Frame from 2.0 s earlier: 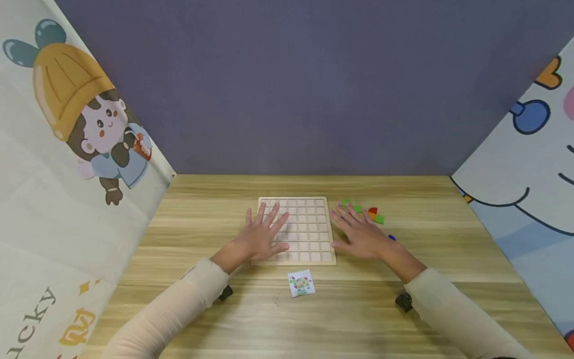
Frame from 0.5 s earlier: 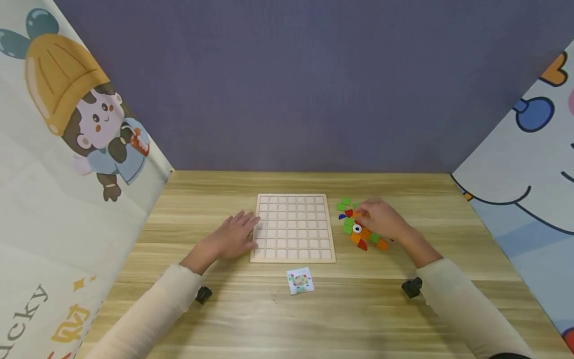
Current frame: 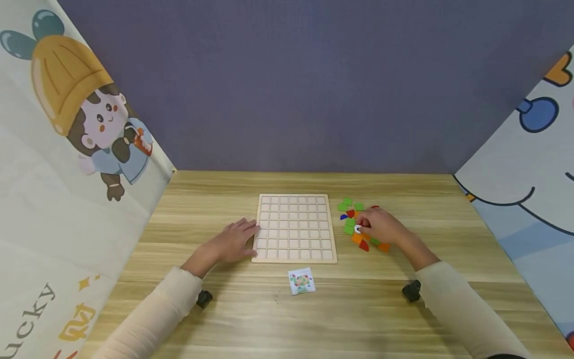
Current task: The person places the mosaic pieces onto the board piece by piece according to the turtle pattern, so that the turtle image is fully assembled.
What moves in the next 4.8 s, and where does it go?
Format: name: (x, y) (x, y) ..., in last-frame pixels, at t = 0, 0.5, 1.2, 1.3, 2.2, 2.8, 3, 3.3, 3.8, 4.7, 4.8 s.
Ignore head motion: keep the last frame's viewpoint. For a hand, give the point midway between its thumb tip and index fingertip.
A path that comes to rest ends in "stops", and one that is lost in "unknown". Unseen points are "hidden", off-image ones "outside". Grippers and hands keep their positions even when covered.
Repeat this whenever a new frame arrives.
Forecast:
white eye mosaic tile: (358, 228) (357, 229) (359, 229) (360, 227) (339, 220) (312, 206) (304, 202) (291, 198) (275, 200) (264, 206) (264, 206)
right hand: (362, 230) (361, 230) (362, 231) (360, 229) (344, 220) (317, 206) (308, 202) (295, 198) (279, 199) (270, 205) (270, 205)

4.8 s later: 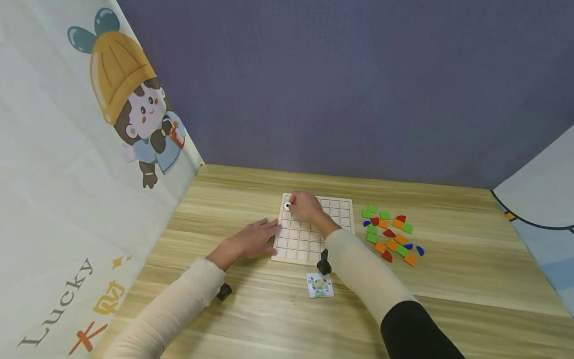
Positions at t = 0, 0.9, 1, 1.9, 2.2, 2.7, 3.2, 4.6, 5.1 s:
green square mosaic tile: (366, 214) (366, 214) (366, 214) (366, 214) (366, 214) (366, 214) (365, 210) (325, 204) (305, 209)
right hand: (292, 206) (298, 201) (301, 200) (343, 205) (360, 206) (366, 210) (367, 210) (328, 202) (308, 207)

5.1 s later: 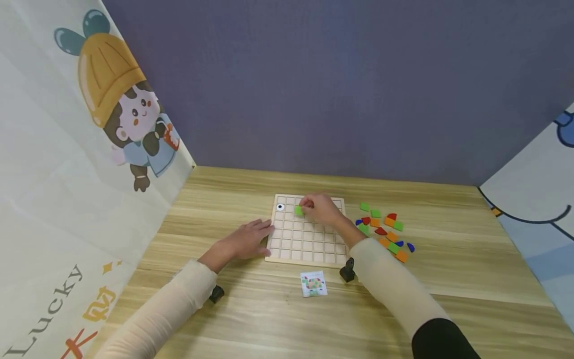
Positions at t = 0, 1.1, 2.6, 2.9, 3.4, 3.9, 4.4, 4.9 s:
green square mosaic tile: (299, 211) (279, 215) stops
right hand: (302, 209) (281, 213) (285, 217) (294, 216) (312, 215) (329, 217) (349, 219) (362, 224)

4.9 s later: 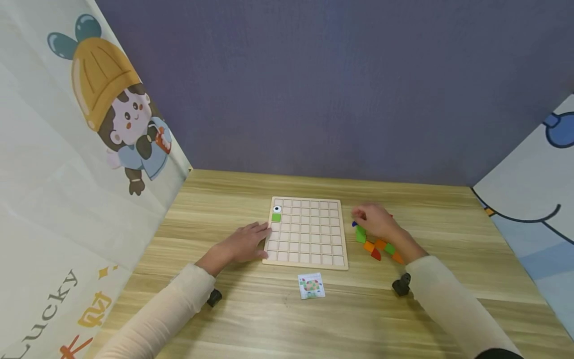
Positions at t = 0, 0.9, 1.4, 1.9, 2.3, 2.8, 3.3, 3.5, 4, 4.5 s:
red quarter-circle mosaic tile: hidden (358, 214) (358, 213) (358, 209) (357, 203) (346, 203) (329, 202) (319, 204) (299, 204) (284, 204)
right hand: (356, 217) (360, 217) (359, 215) (360, 214) (356, 205) (347, 205) (330, 201) (323, 203) (304, 206) (290, 207)

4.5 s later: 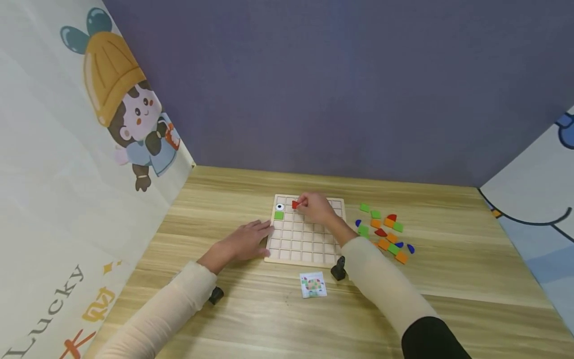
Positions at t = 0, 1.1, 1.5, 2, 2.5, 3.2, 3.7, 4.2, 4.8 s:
right hand: (300, 206) (293, 209) (294, 209) (294, 209) (299, 206) (328, 204) (351, 202) (365, 204) (367, 205)

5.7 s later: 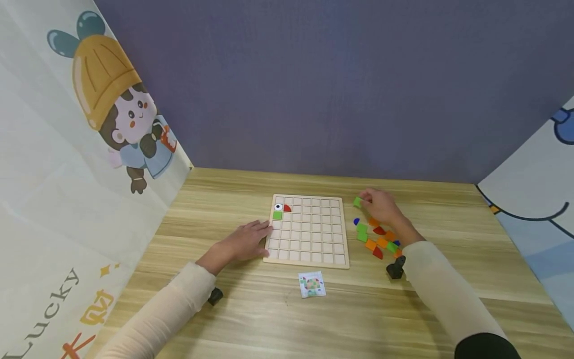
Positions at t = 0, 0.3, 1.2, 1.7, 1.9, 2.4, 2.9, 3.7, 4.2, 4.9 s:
green square mosaic tile: (358, 202) (346, 200) (310, 209) (295, 213) (292, 215) stops
right hand: (362, 200) (352, 199) (314, 206) (299, 212) (294, 213) (290, 214) (291, 215) (296, 212) (312, 208) (344, 200)

